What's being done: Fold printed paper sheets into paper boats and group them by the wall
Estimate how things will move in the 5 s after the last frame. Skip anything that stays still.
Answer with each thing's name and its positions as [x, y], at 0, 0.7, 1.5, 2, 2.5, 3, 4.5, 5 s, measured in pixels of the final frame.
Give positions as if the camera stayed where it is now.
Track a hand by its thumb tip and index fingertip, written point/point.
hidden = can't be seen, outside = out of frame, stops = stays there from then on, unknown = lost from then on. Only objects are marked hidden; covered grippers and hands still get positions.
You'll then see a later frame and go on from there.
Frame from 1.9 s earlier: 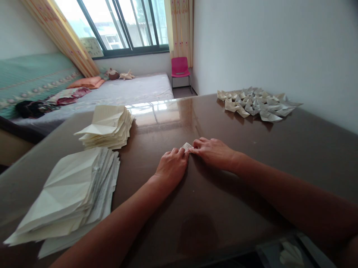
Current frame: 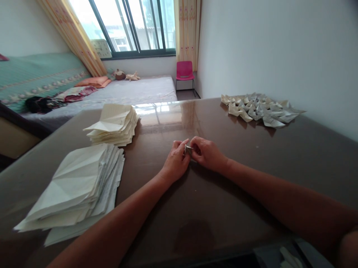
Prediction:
folded printed paper boat: [188, 150] [192, 157] [191, 157] [190, 157] [189, 157] [190, 155] [190, 166] [187, 162]
left hand: [188, 152]/[190, 141] [185, 157]/[187, 153] [185, 160]/[186, 161] [185, 163]/[192, 164] [181, 165]/[193, 166] [183, 167]/[190, 167] [187, 172]/[185, 163] [187, 159]/[183, 163]
right hand: [193, 151]/[192, 151] [196, 155]/[194, 152] [199, 159]/[192, 157] [194, 160]/[192, 157] [199, 165]/[192, 164] [196, 172]/[195, 172] [194, 171]/[190, 161] [189, 159]/[189, 160]

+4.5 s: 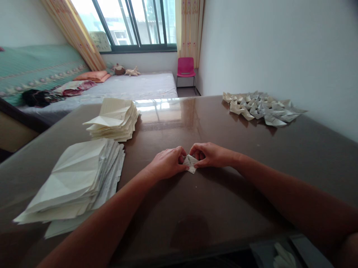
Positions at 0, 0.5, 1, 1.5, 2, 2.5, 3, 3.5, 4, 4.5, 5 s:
folded printed paper boat: [191, 163] [188, 159] [189, 155] [188, 153] [189, 151] [185, 141] [185, 138] [187, 144] [187, 145] [187, 149] [188, 153]
left hand: [187, 169]/[185, 159] [187, 156]/[183, 159] [186, 150]/[187, 151] [185, 147]/[187, 149] [186, 147]/[186, 150] [177, 139]/[174, 140] [175, 139]/[171, 140] [181, 145]/[181, 145] [188, 154]/[184, 140] [183, 153]/[186, 146] [190, 160]/[189, 149]
right hand: [194, 168]/[191, 158] [190, 155]/[190, 157] [191, 151]/[190, 148] [191, 148]/[192, 148] [191, 146]/[192, 147] [196, 138]/[196, 138] [199, 138]/[198, 136] [193, 150]/[192, 146] [194, 148]/[192, 146] [194, 149]/[190, 148] [194, 153]/[193, 154]

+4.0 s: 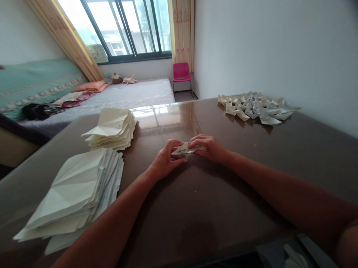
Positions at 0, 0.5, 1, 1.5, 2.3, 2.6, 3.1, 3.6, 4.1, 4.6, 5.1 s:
folded printed paper boat: [185, 150] [185, 154] [187, 157] [191, 156] [187, 154] [186, 150] [185, 146] stops
left hand: [186, 159]/[181, 145] [182, 158]/[185, 151] [189, 164]/[188, 153] [188, 159]/[189, 159] [185, 154]/[183, 155] [185, 153]/[180, 154] [182, 149]/[176, 144] [186, 151]/[181, 145] [182, 149]/[177, 147] [187, 151]/[186, 152] [183, 148]/[183, 150]
right hand: [192, 152]/[190, 150] [192, 153]/[188, 153] [192, 157]/[192, 158] [191, 154]/[191, 156] [193, 158]/[195, 154] [193, 152]/[197, 151] [192, 147]/[195, 139] [190, 149]/[192, 145] [192, 147]/[192, 144] [188, 150]/[189, 150] [191, 146]/[191, 148]

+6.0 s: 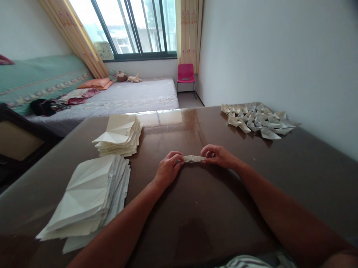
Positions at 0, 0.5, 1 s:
left hand: [182, 162]/[184, 163] [186, 164]/[190, 167] [188, 166]/[192, 167]
right hand: [202, 162]/[201, 158] [196, 162]/[194, 159] [195, 163]/[196, 162]

